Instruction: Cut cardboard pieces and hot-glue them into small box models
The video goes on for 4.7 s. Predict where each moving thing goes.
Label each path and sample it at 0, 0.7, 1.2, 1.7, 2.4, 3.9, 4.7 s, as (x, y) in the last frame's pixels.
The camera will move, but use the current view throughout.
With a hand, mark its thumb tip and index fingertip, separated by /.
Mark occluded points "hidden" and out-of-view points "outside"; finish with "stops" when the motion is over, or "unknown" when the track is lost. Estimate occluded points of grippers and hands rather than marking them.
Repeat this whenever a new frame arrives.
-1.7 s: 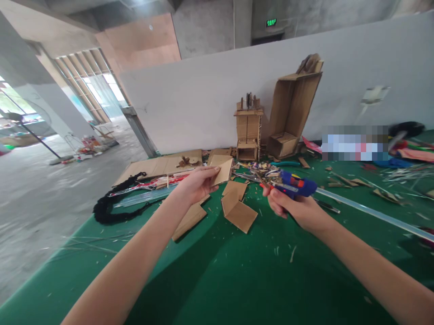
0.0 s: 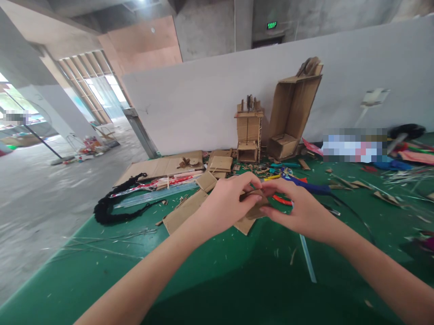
L-shaped cardboard box base: (243, 224) (239, 213) stops
left hand: (259, 197)/(266, 194) (236, 197)/(228, 203) (233, 196)/(224, 206) (229, 194)/(224, 206) (231, 196)/(227, 203) (234, 201)/(231, 205) (232, 200)/(227, 204)
right hand: (263, 208)/(256, 190) (257, 202)/(258, 200) stops

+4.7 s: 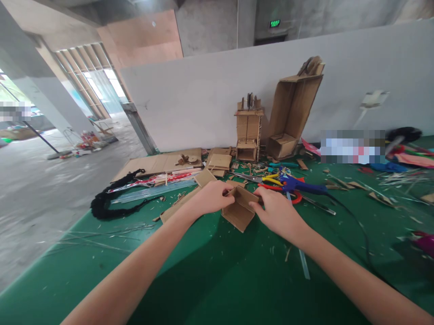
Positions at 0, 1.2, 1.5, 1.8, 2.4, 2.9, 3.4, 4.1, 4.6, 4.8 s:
small cardboard rectangle: (247, 199) (246, 198) (245, 199) (246, 198) (243, 187) (242, 186) (243, 189) (250, 201) (250, 199) (253, 196)
L-shaped cardboard box base: (237, 211) (236, 214) (236, 214) (236, 213) (235, 200) (235, 196) (234, 200) (239, 217) (239, 215) (242, 212)
left hand: (230, 197)/(224, 201) (230, 196)/(226, 203) (231, 196)/(228, 203) (230, 196)/(228, 203) (227, 182)/(234, 183) (229, 176)/(236, 173) (226, 184)/(230, 184) (233, 196)/(231, 203) (233, 196)/(232, 201) (242, 192)/(237, 196)
right hand: (254, 201)/(254, 199) (248, 199)/(247, 203) (248, 200)/(247, 205) (248, 200)/(247, 204) (266, 179)/(251, 187) (252, 191)/(244, 191) (250, 198)/(251, 181) (250, 202)/(259, 214) (248, 202)/(256, 208) (255, 197)/(257, 202)

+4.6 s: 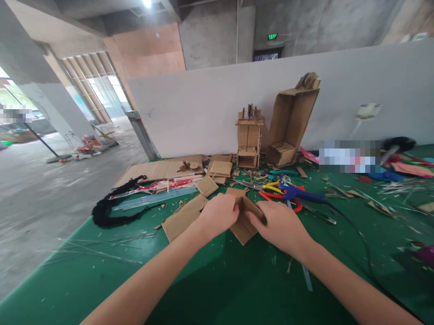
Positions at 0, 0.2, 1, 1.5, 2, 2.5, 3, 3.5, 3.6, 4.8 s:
small cardboard rectangle: (252, 209) (255, 206) (261, 203) stops
L-shaped cardboard box base: (241, 225) (245, 222) (248, 216) (249, 218) (249, 218) (245, 218) (250, 217) (253, 215) stops
cardboard square with a small hole: (219, 180) (219, 180) (219, 181) (237, 173) (255, 194) (253, 202) (249, 199) stops
left hand: (235, 205)/(234, 210) (244, 202)/(239, 206) (223, 189)/(224, 191) (228, 177)/(229, 165) (240, 193)/(240, 174) (232, 204)/(241, 186) (239, 212)/(246, 192) (245, 211)/(244, 187) stops
right hand: (250, 212)/(258, 218) (256, 207)/(259, 211) (260, 202)/(260, 191) (256, 207)/(266, 178) (258, 208)/(264, 191) (256, 214)/(264, 203) (259, 209)/(259, 197) (261, 206)/(260, 197) (262, 204)/(260, 195) (264, 200)/(257, 196)

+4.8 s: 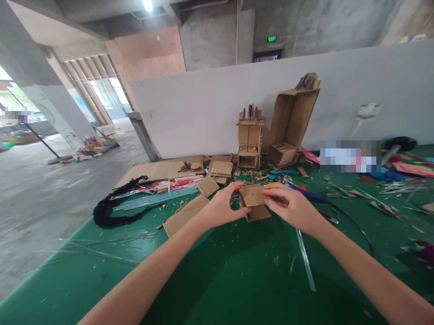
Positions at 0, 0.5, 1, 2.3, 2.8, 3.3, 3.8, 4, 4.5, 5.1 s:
cardboard square with a small hole: (253, 196) (254, 196) (253, 195) hidden (254, 195) (245, 189) (244, 197) (245, 193) (213, 167) (209, 194)
small plain cardboard panel: (207, 186) (207, 186) (207, 186) hidden (215, 158) (265, 194) (269, 202) (271, 224) (274, 229) (274, 229)

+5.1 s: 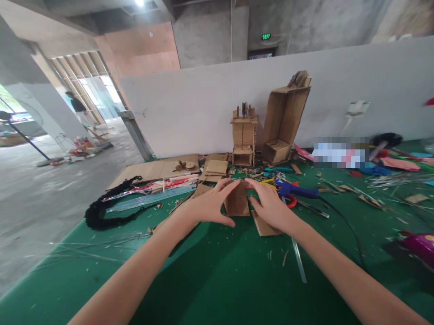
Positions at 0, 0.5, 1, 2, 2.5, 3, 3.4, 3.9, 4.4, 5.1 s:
L-shaped cardboard box base: (236, 207) (237, 211) (238, 211) (238, 210) (238, 210) (239, 210) (239, 212) (245, 217) (246, 218) (248, 219)
small plain cardboard panel: (266, 226) (266, 226) (266, 226) (259, 221) (260, 205) (257, 201) (254, 197) (255, 197) (253, 198) (253, 200)
left hand: (235, 226)/(240, 179) (234, 223)/(242, 184) (235, 222)/(243, 185) (235, 222)/(242, 184) (235, 224)/(241, 184) (240, 223)/(240, 182) (246, 227)/(243, 182) (243, 225)/(250, 193) (245, 227)/(246, 192) (246, 226)/(248, 195)
right hand: (252, 197)/(244, 180) (252, 194)/(247, 198) (252, 194)/(249, 201) (258, 222)/(256, 212) (260, 219)/(252, 186) (259, 208)/(252, 181) (257, 198)/(249, 184) (257, 197)/(251, 189) (262, 202)/(250, 185) (258, 202)/(250, 193)

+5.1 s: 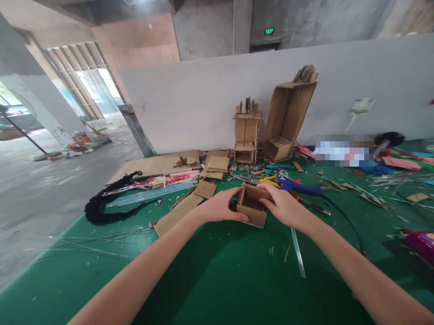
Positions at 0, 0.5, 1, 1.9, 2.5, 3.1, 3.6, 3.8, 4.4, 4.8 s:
small cardboard rectangle: (242, 194) (242, 194) (242, 195) (236, 182) (239, 192) (240, 196) stops
L-shaped cardboard box base: (252, 215) (251, 215) (251, 215) (243, 202) (247, 213) stops
small plain cardboard panel: (257, 196) (257, 196) (257, 196) (256, 181) (254, 197) (253, 199) (254, 199) (254, 198) (262, 192) (253, 198)
left hand: (250, 222)/(251, 191) (249, 223)/(250, 192) (249, 222)/(251, 191) (239, 199)/(243, 184) (243, 215)/(248, 190) (244, 222)/(251, 192) (246, 221)/(253, 192) (245, 221)/(252, 193) (244, 220)/(250, 192) (245, 220)/(253, 189)
right hand: (262, 198)/(253, 189) (261, 199)/(255, 192) (264, 204)/(253, 189) (266, 188)/(264, 168) (265, 195)/(248, 182) (260, 192)/(253, 186) (261, 194)/(257, 192) (261, 197)/(256, 193) (269, 197)/(257, 176) (264, 197)/(249, 185)

